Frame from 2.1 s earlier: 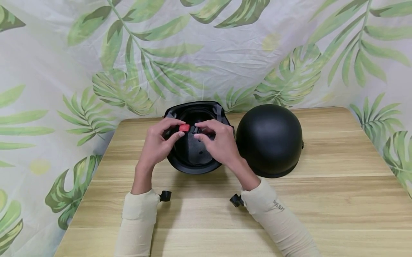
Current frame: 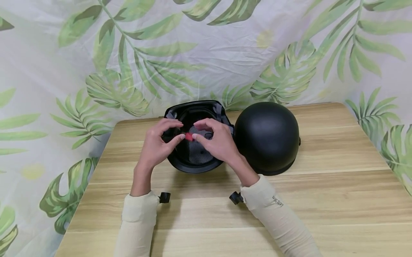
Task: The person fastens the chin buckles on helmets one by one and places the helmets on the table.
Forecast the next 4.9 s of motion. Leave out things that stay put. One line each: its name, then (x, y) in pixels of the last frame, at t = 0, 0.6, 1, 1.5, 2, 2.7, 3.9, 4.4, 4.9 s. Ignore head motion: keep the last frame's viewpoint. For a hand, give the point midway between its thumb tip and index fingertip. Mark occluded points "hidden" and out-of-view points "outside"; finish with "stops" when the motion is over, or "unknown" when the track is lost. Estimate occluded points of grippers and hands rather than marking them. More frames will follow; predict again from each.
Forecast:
black helmet: (196, 136) (195, 136) (196, 135) (195, 136) (190, 136) (186, 137) (179, 138) stops
left hand: (177, 131) (170, 129) (166, 128) (161, 131) (156, 132) (151, 129) (142, 129) (139, 131) (147, 128)
right hand: (186, 131) (204, 122) (214, 125) (215, 129) (211, 130) (206, 135) (202, 142) (202, 145) (203, 147)

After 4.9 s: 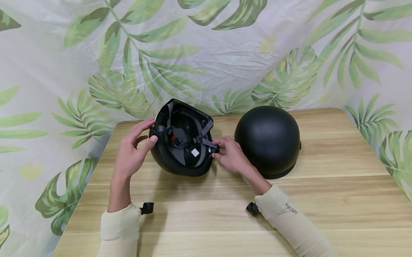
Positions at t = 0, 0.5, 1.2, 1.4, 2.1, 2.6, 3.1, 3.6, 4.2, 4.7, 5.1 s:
right hand: (205, 149) (202, 149) (198, 155) (198, 155) (172, 133) (162, 131) (162, 129) (169, 125) (184, 123) (190, 123) (194, 122)

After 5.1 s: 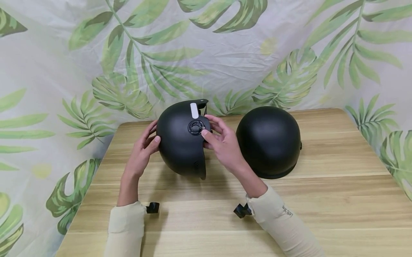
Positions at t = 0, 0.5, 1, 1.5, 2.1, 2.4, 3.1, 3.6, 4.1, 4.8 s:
black helmet: (184, 138) (185, 139) (185, 139) (188, 139) (185, 140) (189, 139) (196, 138) (199, 138) (199, 139) (197, 141)
left hand: (153, 128) (154, 128) (154, 127) (158, 128) (157, 128) (158, 129) (164, 132) stops
right hand: (196, 123) (199, 123) (202, 125) (208, 123) (208, 127) (211, 126) (210, 126) (210, 128) (208, 129) (203, 133)

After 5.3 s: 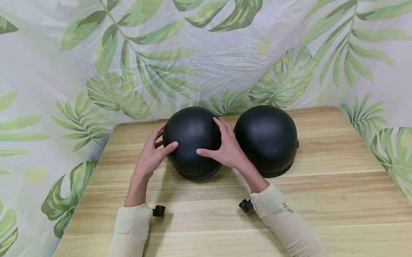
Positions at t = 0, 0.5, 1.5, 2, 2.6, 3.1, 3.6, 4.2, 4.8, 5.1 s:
black helmet: (193, 143) (192, 146) (191, 147) (185, 147) (180, 148) stops
left hand: (166, 133) (165, 134) (166, 134) (159, 135) (150, 134) (149, 134) (148, 134) (148, 135) (149, 131) (160, 128)
right hand: (199, 133) (198, 136) (198, 137) (193, 139) (197, 136) (194, 137) (192, 139) (190, 141) (199, 137) (216, 129)

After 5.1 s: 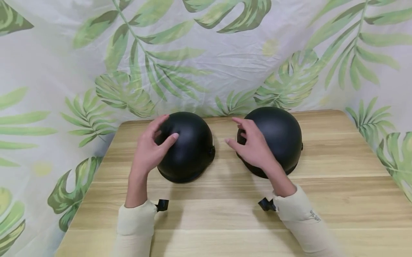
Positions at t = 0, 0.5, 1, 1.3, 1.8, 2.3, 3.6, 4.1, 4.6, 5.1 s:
left hand: (166, 126) (200, 121) (228, 121) (238, 124) (237, 126) (235, 127) (238, 125) stops
right hand: (221, 129) (253, 126) (276, 127) (280, 127) (281, 128) (279, 130) (282, 126) stops

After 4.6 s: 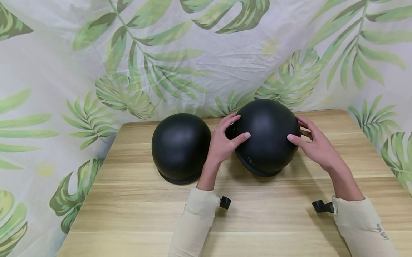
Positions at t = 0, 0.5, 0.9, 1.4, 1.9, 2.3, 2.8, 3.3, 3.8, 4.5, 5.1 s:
black helmet: (265, 137) (265, 137) (266, 137) (265, 136) (266, 135) (267, 135) (266, 133) (271, 133) (274, 133) (280, 130) (285, 130)
left hand: (237, 125) (236, 125) (236, 126) (233, 121) (234, 120) (234, 120) (232, 118) (239, 122) (244, 122) (251, 130) (249, 140)
right hand: (283, 126) (282, 126) (282, 126) (280, 127) (282, 127) (285, 128) (281, 128) (283, 127) (285, 125) (292, 122) (295, 120)

